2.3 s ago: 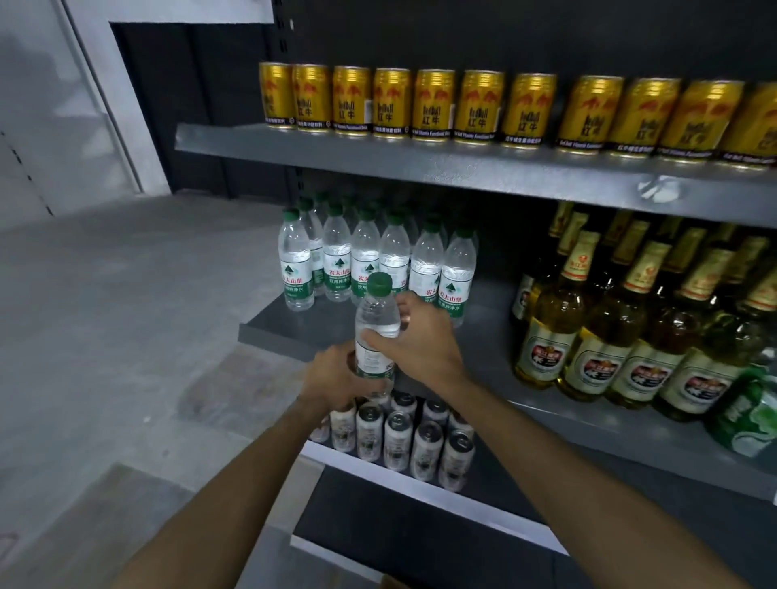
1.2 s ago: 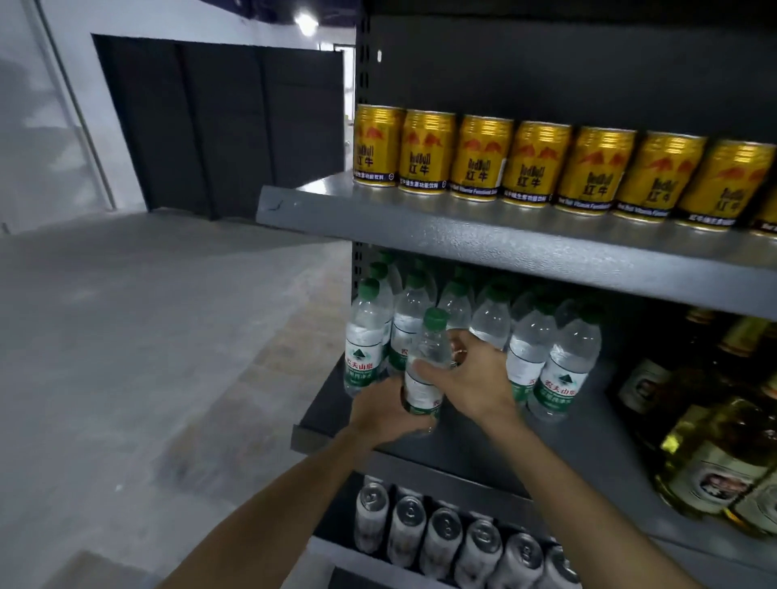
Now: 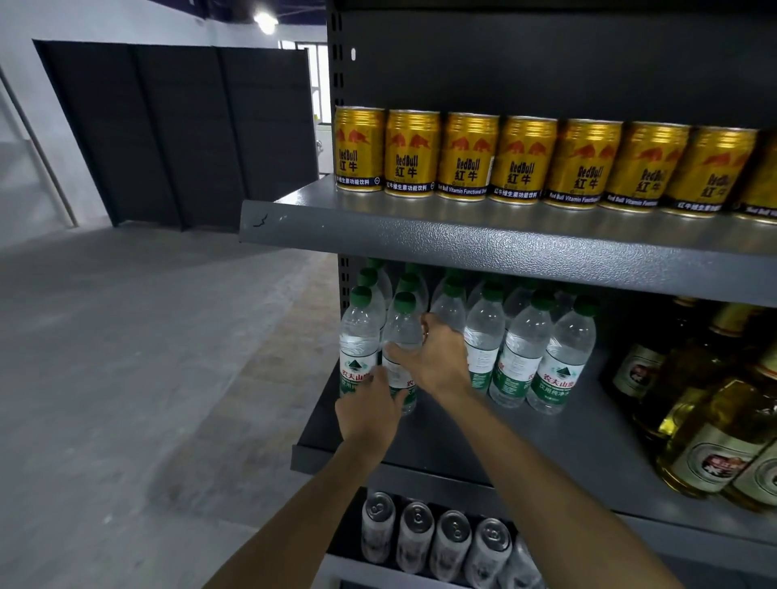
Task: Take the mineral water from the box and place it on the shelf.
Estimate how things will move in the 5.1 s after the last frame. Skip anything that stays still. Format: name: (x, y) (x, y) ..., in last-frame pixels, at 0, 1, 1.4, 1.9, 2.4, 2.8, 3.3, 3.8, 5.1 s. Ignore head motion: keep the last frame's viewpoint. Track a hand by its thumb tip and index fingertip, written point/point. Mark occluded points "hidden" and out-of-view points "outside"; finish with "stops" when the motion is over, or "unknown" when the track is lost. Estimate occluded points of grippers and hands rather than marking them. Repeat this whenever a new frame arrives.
left hand: (404, 385)/(380, 374) (426, 430)/(400, 410) (428, 477)/(399, 452) (438, 585)/(396, 554) outside outside outside outside outside
right hand: (386, 342)/(413, 327) (434, 387)/(455, 361) (434, 427)/(455, 397) (463, 550)/(489, 494) outside/(641, 567) outside outside outside outside

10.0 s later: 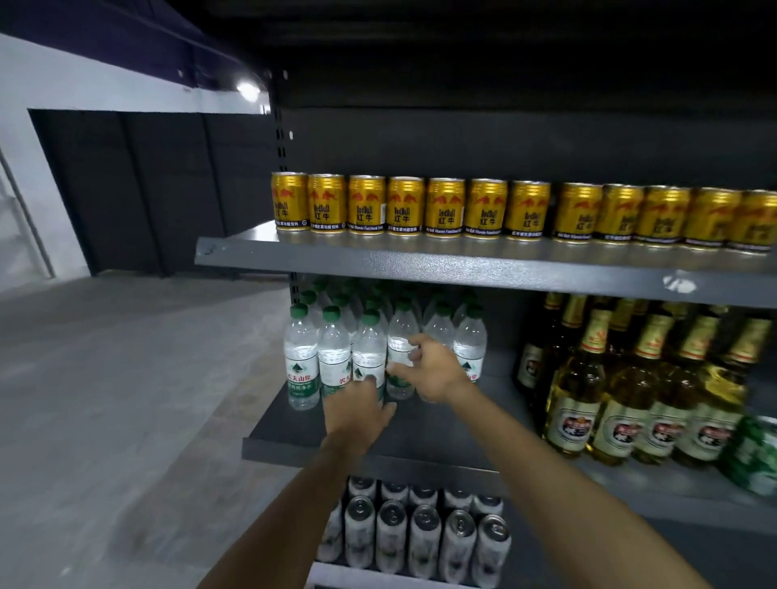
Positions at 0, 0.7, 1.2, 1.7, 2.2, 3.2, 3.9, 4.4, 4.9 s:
left hand: (393, 397)/(369, 386) (489, 422)/(462, 410) (659, 504)/(617, 482) outside outside outside outside outside outside
right hand: (388, 364)/(409, 341) (493, 385)/(513, 359) (659, 455)/(655, 420) (612, 579)/(612, 537) outside outside outside outside outside

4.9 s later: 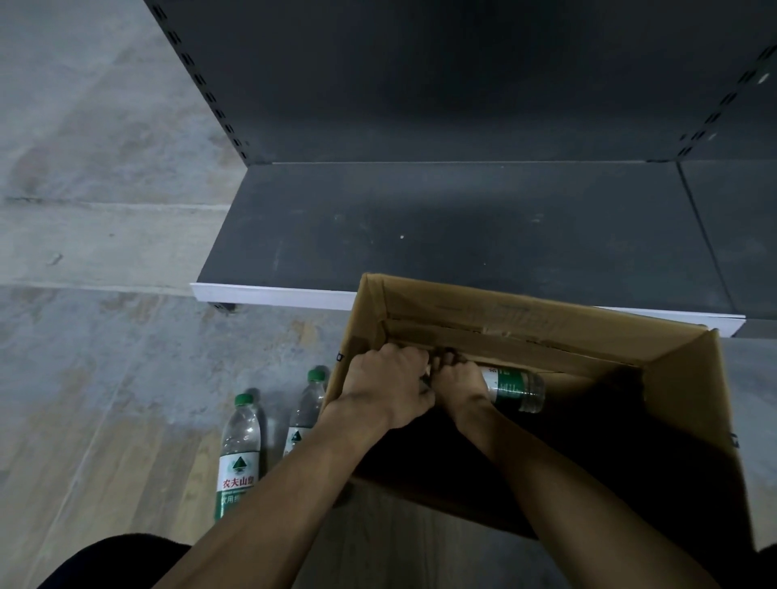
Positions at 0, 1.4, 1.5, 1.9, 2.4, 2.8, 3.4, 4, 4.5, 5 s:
green-capped water bottle: (483, 385) (424, 297) (424, 294) outside hidden hidden hidden hidden hidden hidden
left hand: (437, 385)/(424, 366) (455, 358)/(428, 324) (463, 350)/(430, 314) (516, 265)/(422, 214) unknown
right hand: (439, 373)/(439, 347) (407, 306)/(426, 224) (399, 289)/(422, 221) unknown

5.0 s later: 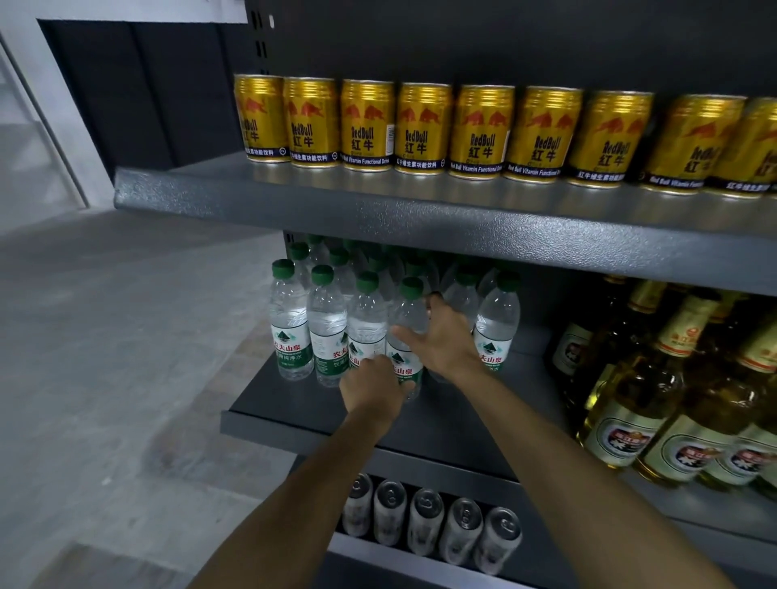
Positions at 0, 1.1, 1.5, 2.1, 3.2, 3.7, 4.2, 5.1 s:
green-capped water bottle: outside outside outside outside outside outside outside (262, 544)
left hand: (410, 378)/(380, 367) (327, 528)/(303, 502) outside outside outside outside outside (271, 584)/(240, 496)
right hand: (392, 325)/(419, 308) (318, 482)/(354, 465) outside/(335, 588) outside outside outside outside (232, 508)/(296, 491)

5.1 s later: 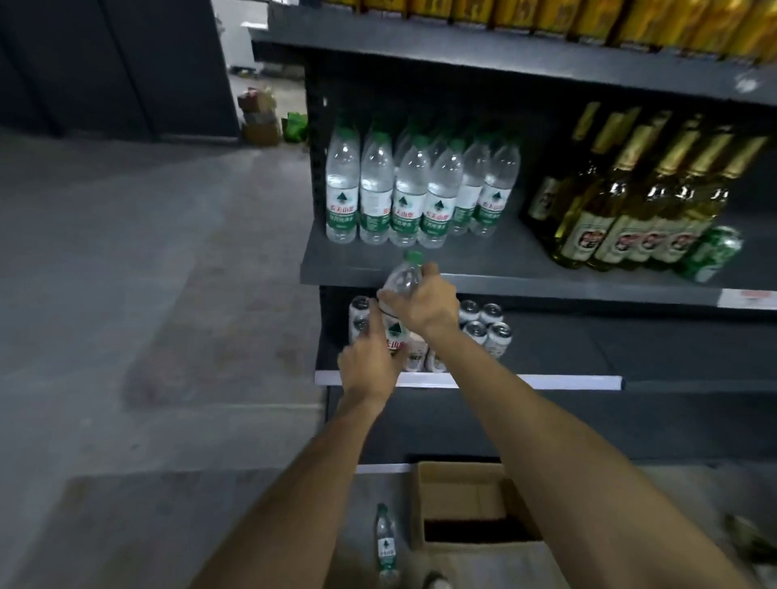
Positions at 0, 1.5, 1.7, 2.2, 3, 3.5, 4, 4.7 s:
green-capped water bottle: (399, 310) (479, 203) (477, 198) (471, 196) (468, 196) (469, 202) (469, 202) hidden
left hand: (403, 339)/(367, 293) (485, 227)/(461, 197) (483, 227)/(468, 211) (483, 227)/(468, 205) (481, 221)/(468, 212) (462, 245)/(442, 233) (395, 312)/(375, 312) (410, 481)/(399, 481)
right hand: (378, 288)/(413, 277) (473, 194)/(494, 175) (471, 193)/(490, 173) (469, 189)/(488, 164) (469, 187)/(487, 161) (466, 186)/(514, 161) (387, 290)/(407, 267) (383, 440)/(388, 420)

